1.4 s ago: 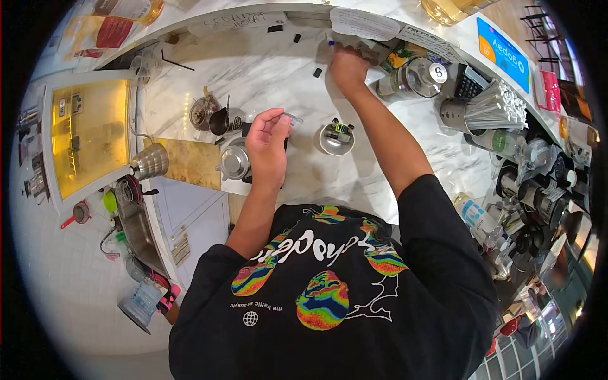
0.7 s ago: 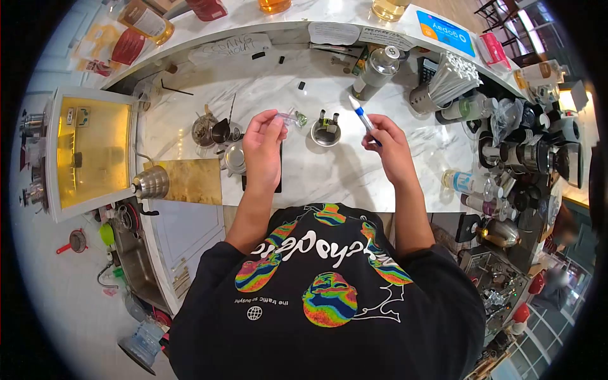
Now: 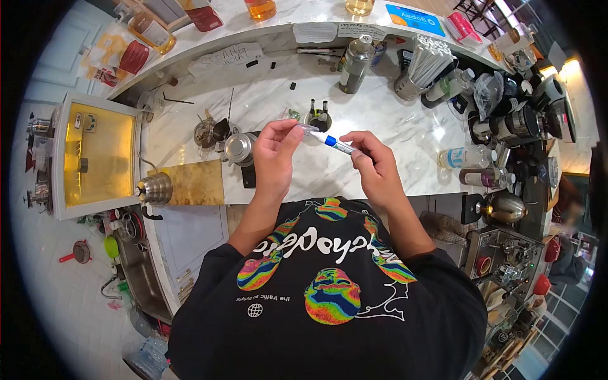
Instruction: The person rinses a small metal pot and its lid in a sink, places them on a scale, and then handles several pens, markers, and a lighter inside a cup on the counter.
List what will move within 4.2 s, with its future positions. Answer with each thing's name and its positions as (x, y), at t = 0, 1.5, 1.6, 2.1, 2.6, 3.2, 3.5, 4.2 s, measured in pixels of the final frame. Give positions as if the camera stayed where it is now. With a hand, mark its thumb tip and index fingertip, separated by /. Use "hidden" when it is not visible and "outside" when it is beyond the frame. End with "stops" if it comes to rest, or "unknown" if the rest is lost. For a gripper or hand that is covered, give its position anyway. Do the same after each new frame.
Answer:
blue and white pen: (337, 144) (330, 150) (330, 149) (328, 131) (323, 121) (320, 122) (323, 127) (323, 127)
clear pen cap: (309, 128) (317, 140) (317, 140) (317, 122) (321, 117) (321, 117) (327, 124) (327, 124)
left hand: (297, 127)/(295, 119) (312, 134)/(312, 128) (312, 135)/(313, 129) (297, 126)/(291, 113) (295, 119)/(290, 106) (296, 116)/(292, 106) (295, 118)/(293, 108) (306, 121)/(301, 114)
right hand: (354, 150)/(343, 139) (329, 154)/(329, 152) (329, 152)/(328, 153) (324, 134)/(327, 130) (321, 120)/(326, 117) (321, 120)/(326, 118) (328, 124)/(335, 115) (347, 132)/(350, 126)

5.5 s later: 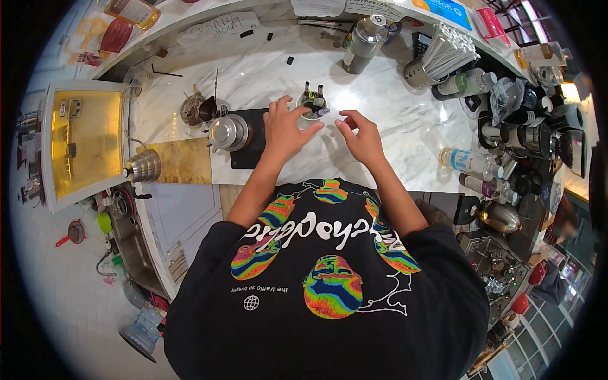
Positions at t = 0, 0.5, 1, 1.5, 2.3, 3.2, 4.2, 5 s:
left hand: (319, 124)/(308, 110) (323, 124)/(309, 109) (319, 128)/(308, 113) (317, 127)/(306, 115) (289, 83)/(286, 75) (295, 71)/(290, 65) (295, 95)/(290, 89) (274, 37)/(266, 30)
right hand: (337, 121)/(342, 112) (330, 119)/(334, 107) (324, 115)/(329, 108) (319, 114)/(322, 109) (351, 126)/(357, 116) (351, 105)/(353, 98) (345, 126)/(348, 118) (332, 85)/(334, 78)

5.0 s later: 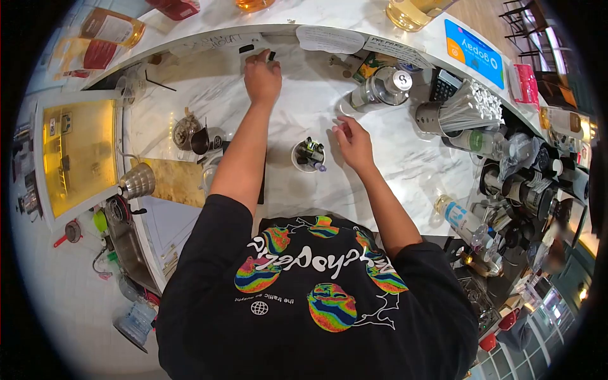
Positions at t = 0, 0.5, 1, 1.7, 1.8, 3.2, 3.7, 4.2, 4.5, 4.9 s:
black marker cap: (272, 55) (272, 55) (277, 57) hidden hidden (290, 70) (292, 200) (282, 248) (314, 242) (334, 259)
white marker: hidden hidden hidden hidden hidden (390, 193) (380, 281) (340, 281) (366, 283) (385, 264)
left hand: (276, 60)/(267, 49) (284, 73)/(277, 63) (284, 66)/(280, 57) (283, 61)/(281, 56) (281, 63)/(280, 58) (294, 72)/(286, 71) (290, 200)/(281, 193) (282, 240)/(275, 243) (313, 245)/(314, 235) (336, 253)/(336, 240)
right hand: (335, 128)/(339, 117) (311, 83)/(318, 71) (318, 54)/(326, 45) (326, 63)/(329, 50) (328, 65)/(332, 53) (383, 189)/(388, 185) (382, 286)/(390, 269) (331, 279)/(335, 269) (363, 285)/(368, 275) (398, 276)/(401, 262)

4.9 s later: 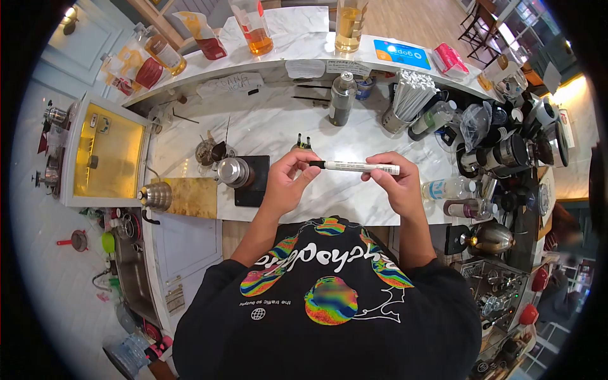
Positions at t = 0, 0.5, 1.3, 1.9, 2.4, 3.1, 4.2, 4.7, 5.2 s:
black marker cap: (316, 164) (329, 162) (332, 165) (335, 167) (332, 156) (306, 141) (315, 154) (323, 153) (334, 152)
white marker: (357, 167) (354, 171) (355, 170) (350, 176) (343, 171) (296, 146) (305, 159) (310, 157) (319, 152)
left hand: (319, 167)/(317, 157) (325, 157)/(329, 157) (334, 154)/(339, 159) (326, 158)/(333, 160) (312, 178)/(309, 173) (297, 176)/(290, 165) (299, 172)/(296, 161) (303, 171)/(294, 161) (296, 157)/(296, 158)
right hand: (370, 172)/(367, 160) (355, 176)/(351, 168) (359, 177)/(358, 165) (353, 175)/(347, 178) (343, 174)/(347, 170) (297, 147)/(298, 140) (306, 159)/(308, 155) (308, 157)/(312, 151) (317, 153)/(321, 148)

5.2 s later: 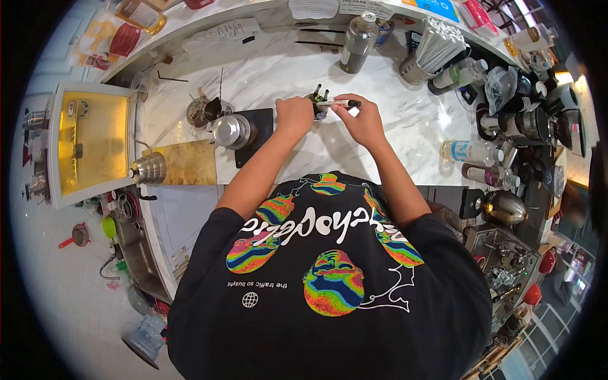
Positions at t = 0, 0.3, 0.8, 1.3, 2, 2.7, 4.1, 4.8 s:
blue and white pen: (320, 115) (320, 115) (320, 115) (320, 115) (320, 115) (320, 115) (310, 100) (321, 101)
clear pen cap: (321, 116) (321, 116) (321, 116) (321, 116) (321, 116) (321, 116) (291, 93) (310, 109)
black marker cap: (353, 104) (359, 104) (358, 107) (362, 110) (342, 114) hidden hidden hidden
white marker: (336, 104) (343, 104) (343, 106) (346, 110) (347, 123) (349, 142) stops
slim white pen with black cap: hidden hidden hidden hidden hidden hidden (284, 76) (290, 106)
left hand: (305, 109)/(304, 110) (307, 106)/(304, 106) (313, 116)/(304, 111) (313, 118)/(307, 114) (305, 137)/(297, 138) (327, 127)/(316, 95) (297, 72)/(289, 67) (304, 99)/(292, 96)
right hand: (334, 105)/(336, 98) (339, 106)/(341, 99) (340, 108)/(342, 99) (341, 111)/(344, 104) (344, 125)/(355, 126) (336, 125)/(339, 108) (349, 123)/(352, 112) (345, 123)/(349, 113)

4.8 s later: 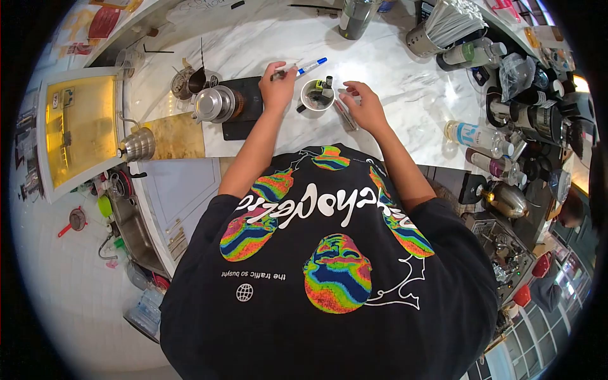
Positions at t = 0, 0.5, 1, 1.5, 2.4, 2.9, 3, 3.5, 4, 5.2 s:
small green and clear plastic packet: hidden hidden hidden (322, 93) (410, 81) stops
black marker cap: hidden hidden hidden hidden (339, 93) (339, 93) (339, 93) (349, 92) (362, 91) (345, 98)
white marker: (345, 114) (345, 114) (345, 114) (345, 114) (345, 114) (345, 114) (345, 114) (342, 109) (342, 97) (325, 95)
left hand: (296, 66)/(283, 63) (309, 102)/(313, 94) (318, 99)/(318, 100) (319, 95)/(317, 91) (402, 81)/(399, 70) (361, 137)/(358, 122) (351, 143)/(348, 128) (299, 142)/(295, 129) (301, 106)/(297, 94) (313, 100)/(315, 90)
right hand: (341, 94)/(346, 83) (339, 100)/(344, 88) (346, 102)/(350, 90) (350, 102)/(355, 91) (405, 135)/(408, 127) (401, 132)/(401, 125) (390, 129)/(390, 121) (340, 113)/(349, 109) (332, 98)/(343, 91) (328, 100)/(332, 87)

